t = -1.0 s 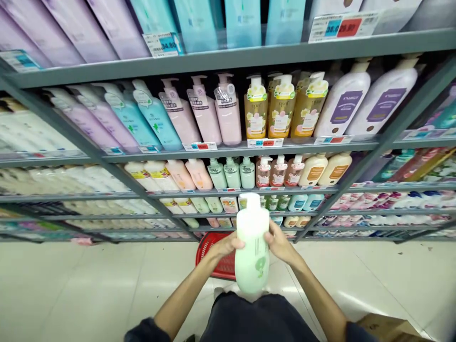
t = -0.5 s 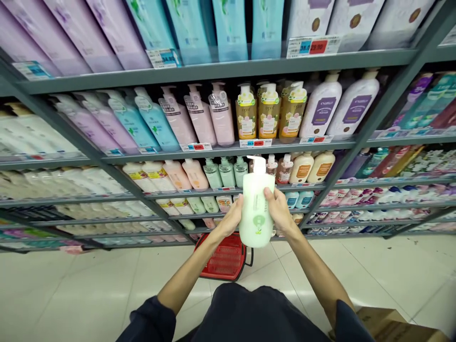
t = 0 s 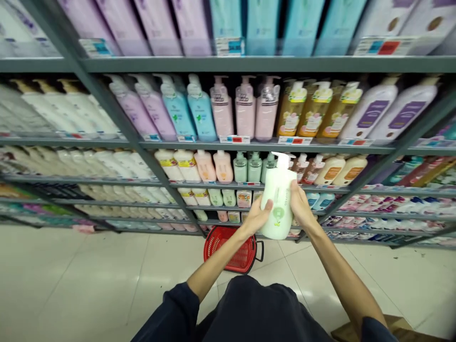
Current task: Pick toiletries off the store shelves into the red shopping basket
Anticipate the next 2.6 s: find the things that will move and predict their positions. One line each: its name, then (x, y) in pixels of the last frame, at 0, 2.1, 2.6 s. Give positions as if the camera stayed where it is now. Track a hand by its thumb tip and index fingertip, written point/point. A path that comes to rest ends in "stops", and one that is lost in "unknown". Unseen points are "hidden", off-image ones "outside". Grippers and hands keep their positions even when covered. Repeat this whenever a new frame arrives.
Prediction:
pale green pump bottle: (278, 199) (204, 218) (205, 216)
left hand: (269, 199)/(276, 196) (200, 222)/(201, 216) (201, 220)/(201, 214)
right hand: (290, 180)/(276, 184) (203, 224)/(207, 215) (203, 222)/(206, 213)

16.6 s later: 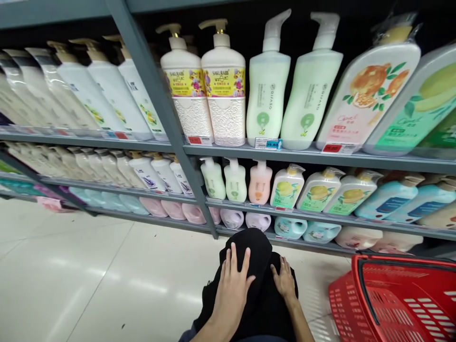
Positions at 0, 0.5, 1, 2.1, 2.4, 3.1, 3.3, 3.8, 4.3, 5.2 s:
left hand: (246, 270)/(248, 247) (235, 267)/(227, 279) (228, 283)/(211, 293) (229, 253)/(211, 274) (247, 255)/(231, 284) (246, 254)/(234, 281) (247, 255)/(235, 282) (244, 210)/(244, 206) (248, 202)/(247, 201) (250, 203)/(247, 202)
right hand: (274, 265)/(282, 257) (268, 262)/(274, 253) (270, 264)/(276, 255) (276, 266)/(282, 257) (276, 266)/(283, 257) (277, 267)/(285, 259) (278, 268)/(285, 260) (276, 246)/(276, 241) (257, 203)/(260, 204) (261, 202)/(260, 204)

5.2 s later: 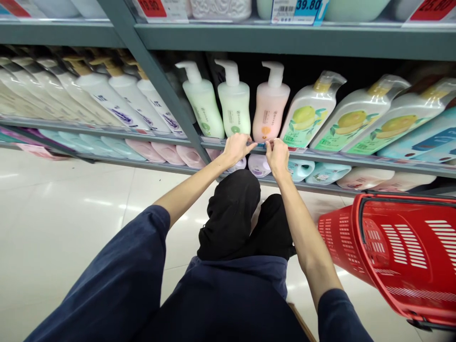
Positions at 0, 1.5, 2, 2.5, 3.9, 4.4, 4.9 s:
red shopping basket: (395, 253) (395, 253) (395, 253) (395, 253) (380, 251) (408, 247) (425, 262)
left hand: (254, 143)/(250, 141) (257, 179)/(261, 167) (256, 180)/(261, 168) (262, 195)/(263, 169) (272, 190)/(275, 175) (267, 188)/(273, 174) (270, 192)/(275, 176)

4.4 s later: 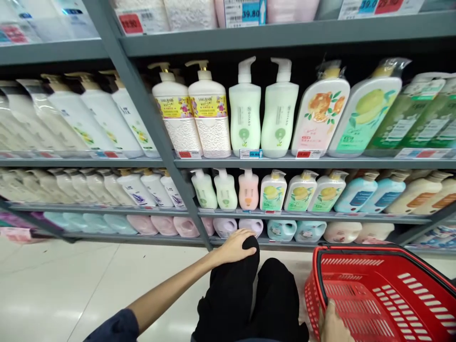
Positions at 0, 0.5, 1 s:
red shopping basket: (381, 296) (403, 303) (431, 310)
left hand: (253, 250)/(257, 235) (255, 253)/(258, 237) (265, 256)/(269, 243)

